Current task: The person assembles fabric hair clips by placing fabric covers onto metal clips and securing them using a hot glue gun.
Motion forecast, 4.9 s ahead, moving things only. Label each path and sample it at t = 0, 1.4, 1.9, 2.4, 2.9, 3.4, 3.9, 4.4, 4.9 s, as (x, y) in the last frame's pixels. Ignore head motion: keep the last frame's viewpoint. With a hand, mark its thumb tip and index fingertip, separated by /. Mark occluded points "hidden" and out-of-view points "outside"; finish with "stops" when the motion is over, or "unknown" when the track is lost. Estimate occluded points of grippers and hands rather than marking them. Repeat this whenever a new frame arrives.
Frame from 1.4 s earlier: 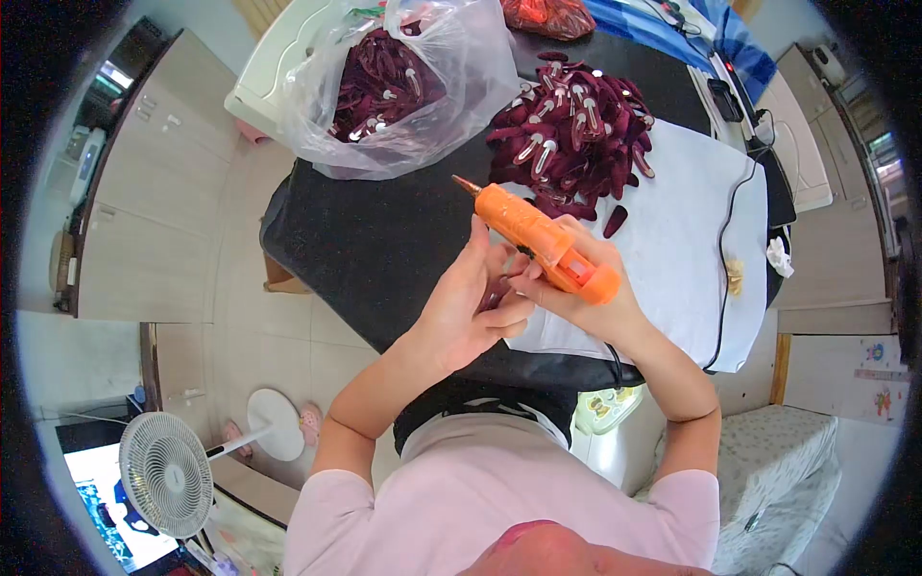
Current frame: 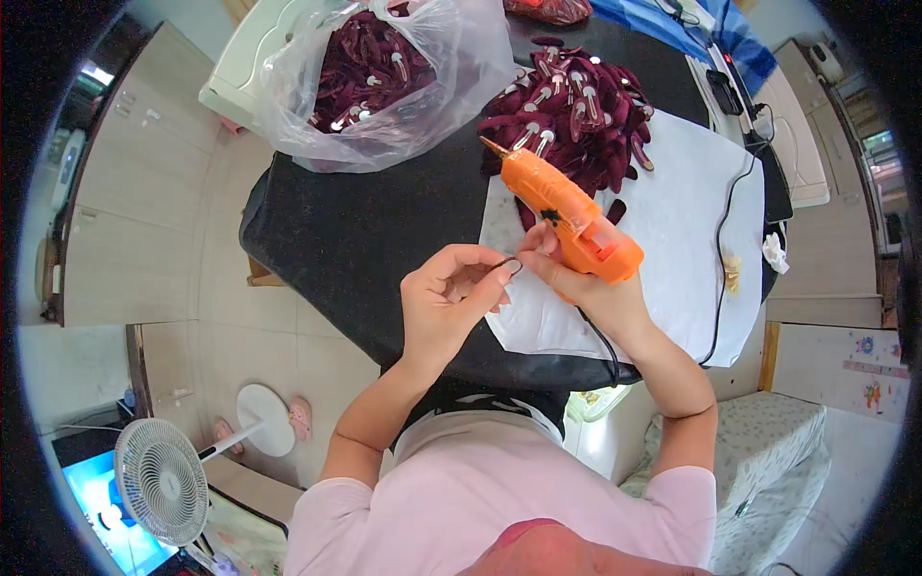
orange hot glue gun: (572, 216) (571, 218) (561, 223) (567, 221) (563, 224) stops
left hand: (502, 272)/(500, 260) (501, 273)/(494, 256) (503, 277)/(482, 245) stops
right hand: (529, 262)/(547, 242) (533, 259)/(538, 218) (530, 265)/(540, 234) stops

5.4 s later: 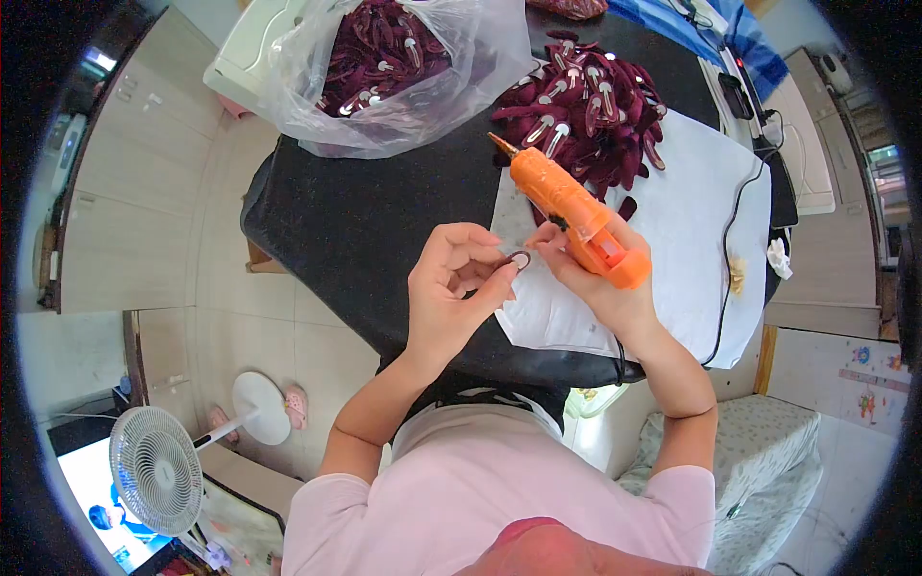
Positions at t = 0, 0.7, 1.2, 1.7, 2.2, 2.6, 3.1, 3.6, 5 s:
orange hot glue gun: (581, 216) (615, 178) (612, 179) (610, 176) (609, 177) (629, 170) (677, 173) (701, 170) (565, 208)
maroon fabric hair clip: (514, 261) (503, 256) (489, 252) (498, 254) (498, 255) (496, 244) (514, 220) hidden hidden
left hand: (509, 272)/(491, 240) (502, 261)/(492, 219) (493, 253)/(489, 217) (495, 255)/(487, 213) (495, 257)/(479, 211) (497, 253)/(483, 210) (518, 232)/(507, 176) (443, 77)/(427, 74) (330, 204)/(359, 217)
right hand: (543, 257)/(557, 228) (591, 210)/(590, 200) (589, 211)/(588, 201) (587, 209)/(584, 202) (587, 211)/(584, 200) (608, 205)/(602, 186) (680, 168)/(656, 154) (700, 174)/(669, 151) (556, 256)/(525, 223)

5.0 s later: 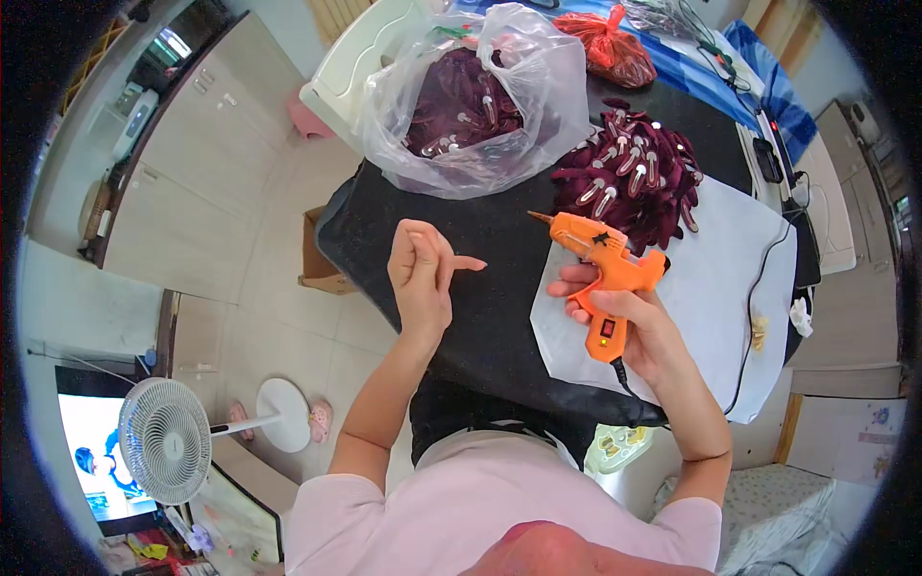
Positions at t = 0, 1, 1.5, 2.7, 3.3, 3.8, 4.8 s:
orange hot glue gun: (608, 256) (618, 259) (637, 246) (595, 302) stops
left hand: (418, 229)/(440, 245) (420, 229)/(429, 236) (462, 121)/(472, 107) (497, 289)/(494, 284) stops
right hand: (597, 294)/(575, 267) (614, 296)/(583, 274) (632, 266)/(596, 256) (582, 335)/(576, 307) stops

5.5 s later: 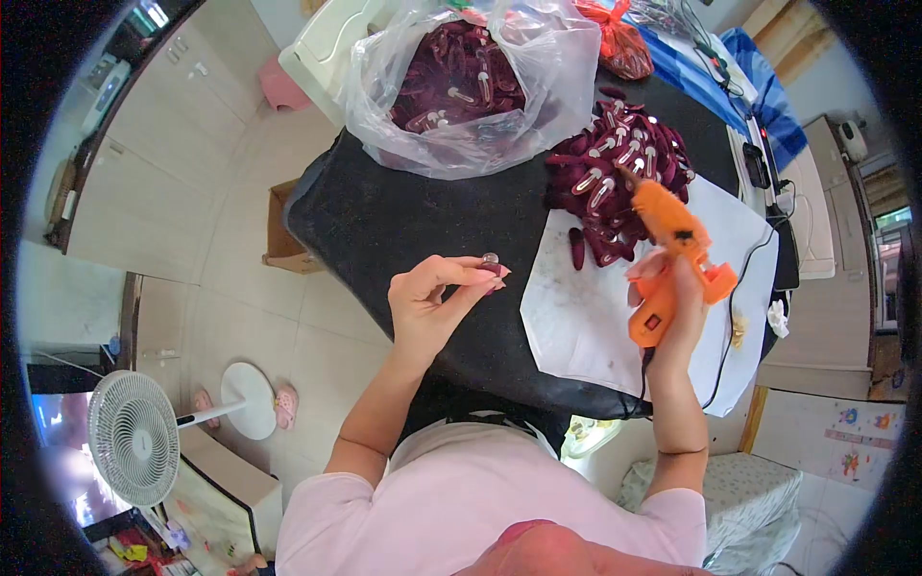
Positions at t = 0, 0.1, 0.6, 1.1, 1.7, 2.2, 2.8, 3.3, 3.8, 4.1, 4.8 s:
orange hot glue gun: (677, 242) (697, 241) (655, 240) (655, 239) (648, 239) (647, 238) (640, 238) (638, 237) (639, 236) (638, 236) (633, 260)
maroon fabric hair clip: (490, 264) (489, 264) (481, 272) (465, 268) (466, 277) (435, 270) (400, 263) (401, 267) (401, 272) (394, 264) (526, 299)
left hand: (487, 283)/(484, 276) (488, 281)/(484, 274) (481, 274)/(480, 259) (460, 268)/(478, 262) (457, 272)/(475, 288) (455, 257)/(466, 269) (378, 230)/(432, 201) (389, 243)/(411, 287) (376, 234)/(425, 222) (370, 230)/(429, 200) (523, 294)/(526, 275)
right hand: (681, 260)/(654, 263) (704, 253)/(672, 256) (664, 254)/(634, 267) (661, 253)/(632, 251) (654, 252)/(627, 259) (651, 252)/(626, 267) (644, 253)/(619, 258) (644, 253)/(616, 259) (643, 253)/(619, 267) (643, 253)/(617, 267) (595, 300)/(604, 289)

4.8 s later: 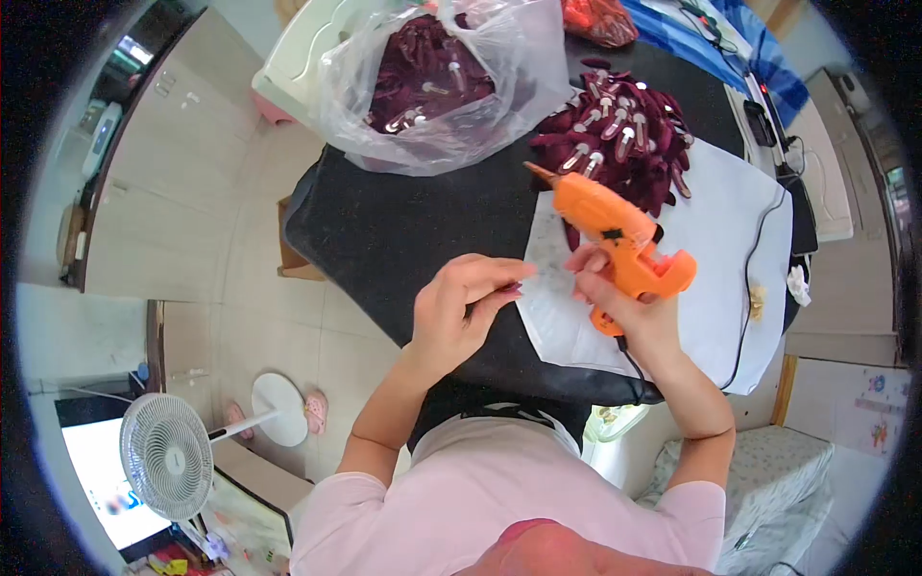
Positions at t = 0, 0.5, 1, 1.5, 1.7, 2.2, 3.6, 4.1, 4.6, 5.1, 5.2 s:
orange hot glue gun: (621, 238) (594, 257) (596, 252) (595, 255) (596, 256) (595, 249) (595, 244) (605, 244) (616, 229) (734, 231) (745, 236)
maroon fabric hair clip: (509, 289) (534, 302) (548, 307) (547, 305) (549, 305) (548, 306) (550, 304) (545, 299) (528, 282) (567, 199) (604, 131)
left hand: (507, 284)/(504, 265) (522, 304)/(526, 303) (535, 311)/(541, 316) (537, 310)/(541, 314) (538, 307)/(540, 313) (539, 306)/(537, 315) (541, 307)/(540, 314) (537, 299)/(534, 307) (525, 283)/(525, 288) (571, 205)/(570, 197) (600, 145)/(595, 134)
right hand: (583, 284)/(593, 271) (559, 311)/(569, 292) (565, 306)/(571, 292) (564, 310)/(570, 296) (566, 309)/(573, 295) (566, 308)/(573, 291) (569, 307)/(575, 285) (582, 297)/(580, 282) (600, 270)/(599, 259) (715, 253)/(684, 236) (721, 257)/(694, 235)

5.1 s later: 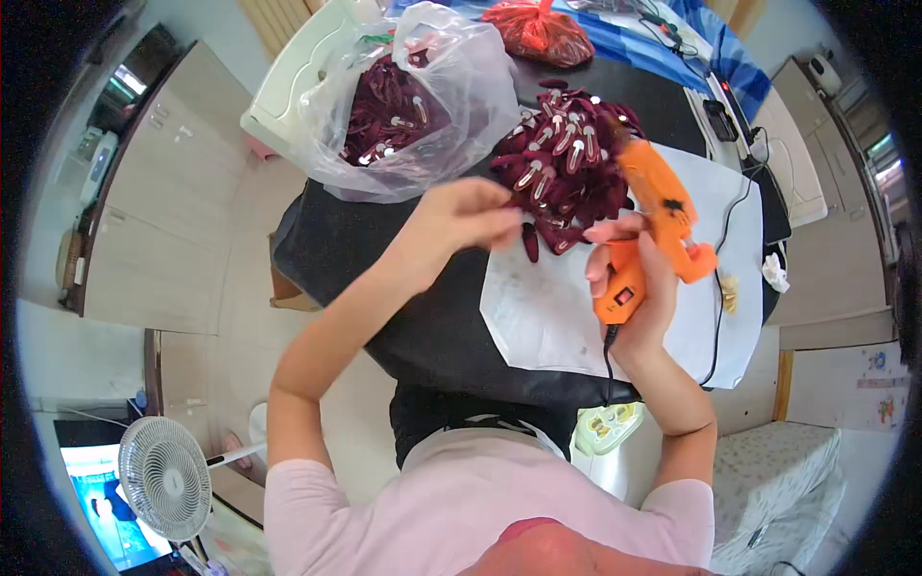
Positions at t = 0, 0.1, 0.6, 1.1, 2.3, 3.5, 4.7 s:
orange hot glue gun: (667, 216) (679, 218) (642, 223) (621, 220) (546, 279) (533, 282) (561, 234)
maroon fabric hair clip: (511, 210) (542, 145) hidden hidden hidden hidden hidden
maroon fabric hair clip: hidden hidden hidden (405, 181) (419, 257) (428, 265) (417, 267)
left hand: (514, 215)/(516, 209) (537, 158)/(536, 149) (381, 131)/(379, 118) (415, 178)/(413, 171) (423, 268)/(414, 254) (432, 279)/(427, 275) (421, 277)/(406, 272)
right hand: (649, 239)/(619, 229) (657, 242)/(628, 227) (629, 247)/(603, 239) (611, 251)/(591, 244) (532, 317)/(520, 291) (523, 316)/(513, 289) (551, 260)/(548, 265)

